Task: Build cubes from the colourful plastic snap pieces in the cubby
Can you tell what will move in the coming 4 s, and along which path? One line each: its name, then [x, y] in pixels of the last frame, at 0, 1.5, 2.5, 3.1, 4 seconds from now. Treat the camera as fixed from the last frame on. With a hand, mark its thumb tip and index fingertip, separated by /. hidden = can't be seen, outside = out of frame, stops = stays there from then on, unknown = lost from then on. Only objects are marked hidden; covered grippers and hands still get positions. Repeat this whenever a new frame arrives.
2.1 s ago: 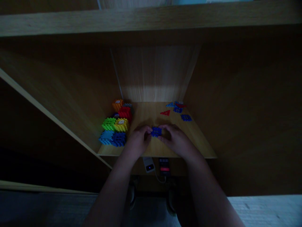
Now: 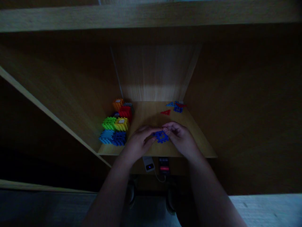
dark blue square snap piece: [162, 136] [156, 130] hidden hidden hidden
dark blue square snap piece: [178, 109] [178, 109] [178, 109] [177, 118] [167, 126]
left hand: [155, 138]/[161, 132] [149, 136]/[153, 131] stops
right hand: [163, 129]/[162, 129] [162, 135]/[161, 129] [165, 129]/[169, 122] [177, 124]/[176, 120] [170, 131]/[173, 124]

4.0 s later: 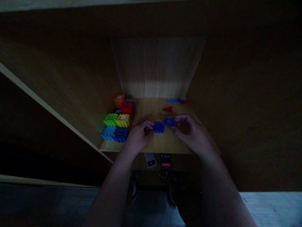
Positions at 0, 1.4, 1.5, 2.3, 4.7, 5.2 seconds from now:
stack of dark blue square snap pieces: [159, 128] [159, 128] [159, 127] [158, 127] [142, 112] [142, 112]
dark blue square snap piece: [170, 122] [159, 126] hidden hidden hidden hidden
red triangle snap piece: [184, 102] [184, 102] [184, 102] [184, 102] hidden [170, 103]
light blue triangle snap piece: [172, 101] [172, 101] [172, 101] [172, 101] hidden [168, 106]
left hand: [151, 131]/[155, 126] [152, 132]/[155, 126] [152, 132]/[155, 126] [161, 153]/[161, 153] [162, 151]/[159, 150] [162, 149]/[159, 148]
right hand: [173, 127]/[176, 120] [164, 132]/[163, 123] stops

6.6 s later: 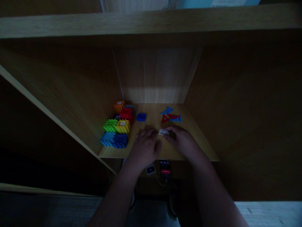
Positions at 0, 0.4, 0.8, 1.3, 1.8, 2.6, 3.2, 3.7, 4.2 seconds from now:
small white printed tiles: [163, 132] [162, 132] [163, 132] [161, 134] [160, 134] [160, 134] [144, 133] [134, 132] [148, 133]
left hand: [159, 143]/[159, 133] [160, 143]/[161, 133] [161, 143]/[160, 134] [158, 142]/[158, 137] [158, 141]/[157, 137] [155, 138]/[155, 136] [162, 152]/[157, 160] [162, 156]/[155, 162] [159, 146]/[156, 151]
right hand: [165, 135]/[164, 132] [163, 134]/[160, 131] [163, 134]/[161, 130] [163, 136]/[161, 134] [168, 135]/[166, 136] [163, 137]/[164, 133] [154, 134]/[151, 132] [144, 132]/[137, 132] [153, 135]/[148, 134]

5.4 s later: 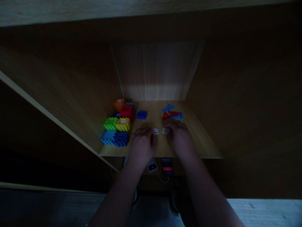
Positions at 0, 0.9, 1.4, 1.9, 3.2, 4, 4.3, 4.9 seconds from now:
small white printed tiles: [165, 131] [158, 132] [156, 133] [155, 134] [162, 131] [161, 133] stops
right hand: [170, 131]/[165, 129] [164, 133]/[160, 133] [163, 133]/[159, 132] [159, 134]/[157, 132] [168, 128]/[163, 129] [165, 130]/[161, 130] [163, 131]/[160, 131] [161, 137]/[159, 132]

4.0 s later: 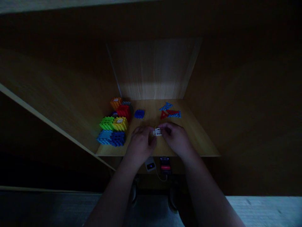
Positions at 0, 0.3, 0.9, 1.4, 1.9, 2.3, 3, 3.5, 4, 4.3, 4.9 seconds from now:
red triangle snap piece: [164, 115] [164, 115] [164, 115] [164, 115] [164, 115] [164, 115] [164, 115] [164, 115] [164, 115] [164, 115] [154, 120]
red triangle snap piece: [171, 112] [171, 112] [171, 112] [171, 112] [171, 112] [171, 112] [171, 112] [171, 112] [171, 112] [171, 112] [160, 119]
small white printed tiles: [158, 132] [157, 133] [156, 134] [156, 133] [155, 133] [155, 133] [149, 130] [139, 126] stops
left hand: [153, 138]/[155, 133] [152, 138]/[154, 133] [151, 139]/[155, 134] [150, 137]/[154, 135] [150, 137]/[153, 135] [149, 137]/[153, 134] [149, 143]/[152, 145] [148, 153]/[151, 157] [152, 149]/[154, 154] [156, 147]/[158, 149] [156, 142]/[158, 140]
right hand: [162, 129]/[158, 129] [160, 130]/[158, 130] [158, 136]/[156, 131] [156, 136]/[154, 131] [158, 135]/[156, 132] [160, 137]/[158, 135] [155, 132]/[152, 131] [144, 128]/[141, 127] [149, 126]/[150, 121] [160, 125]/[165, 118] [157, 127]/[156, 121]

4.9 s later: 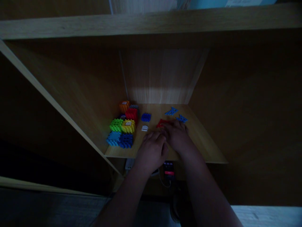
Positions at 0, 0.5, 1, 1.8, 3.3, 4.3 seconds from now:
red triangle snap piece: [160, 124] [166, 137] [166, 141] [168, 139] [159, 139] [166, 138]
red triangle snap piece: [167, 123] [170, 134] [171, 131] [173, 131] [166, 137] hidden
left hand: [164, 146]/[166, 144] [161, 144]/[168, 141] [163, 143]/[167, 138] [162, 142]/[164, 138] [157, 140]/[160, 135] [159, 141]/[163, 137]
right hand: [164, 130]/[163, 125] [172, 139]/[172, 133] [175, 135]/[174, 135] [180, 131]/[176, 130] [165, 140]/[163, 138] [173, 142]/[172, 143]

